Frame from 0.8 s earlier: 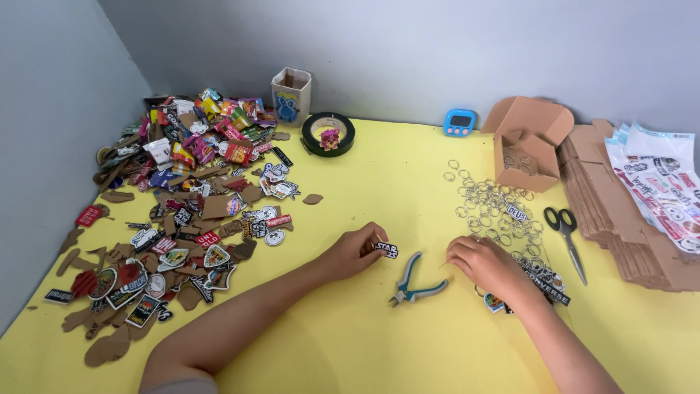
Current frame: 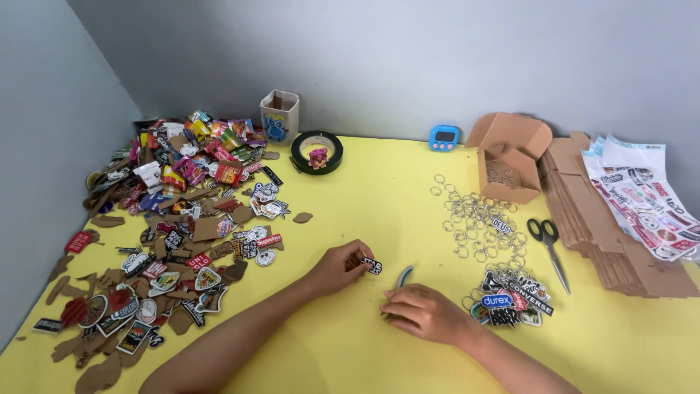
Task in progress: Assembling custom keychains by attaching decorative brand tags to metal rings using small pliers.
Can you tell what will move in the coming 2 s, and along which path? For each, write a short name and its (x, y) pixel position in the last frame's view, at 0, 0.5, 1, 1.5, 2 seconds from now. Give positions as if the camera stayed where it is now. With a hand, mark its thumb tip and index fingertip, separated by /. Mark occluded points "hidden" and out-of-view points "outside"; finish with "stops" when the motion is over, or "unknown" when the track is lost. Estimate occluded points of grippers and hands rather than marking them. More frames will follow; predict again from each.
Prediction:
small blue-handled pliers: (401, 285) (426, 267) stops
thin wooden toothpick: (383, 314) (398, 281) (402, 289) (397, 269) (393, 269)
right hand: (387, 322)/(383, 309) (417, 280)/(401, 280) (399, 288)/(395, 284) (396, 266)/(394, 264) (389, 270)/(397, 274)

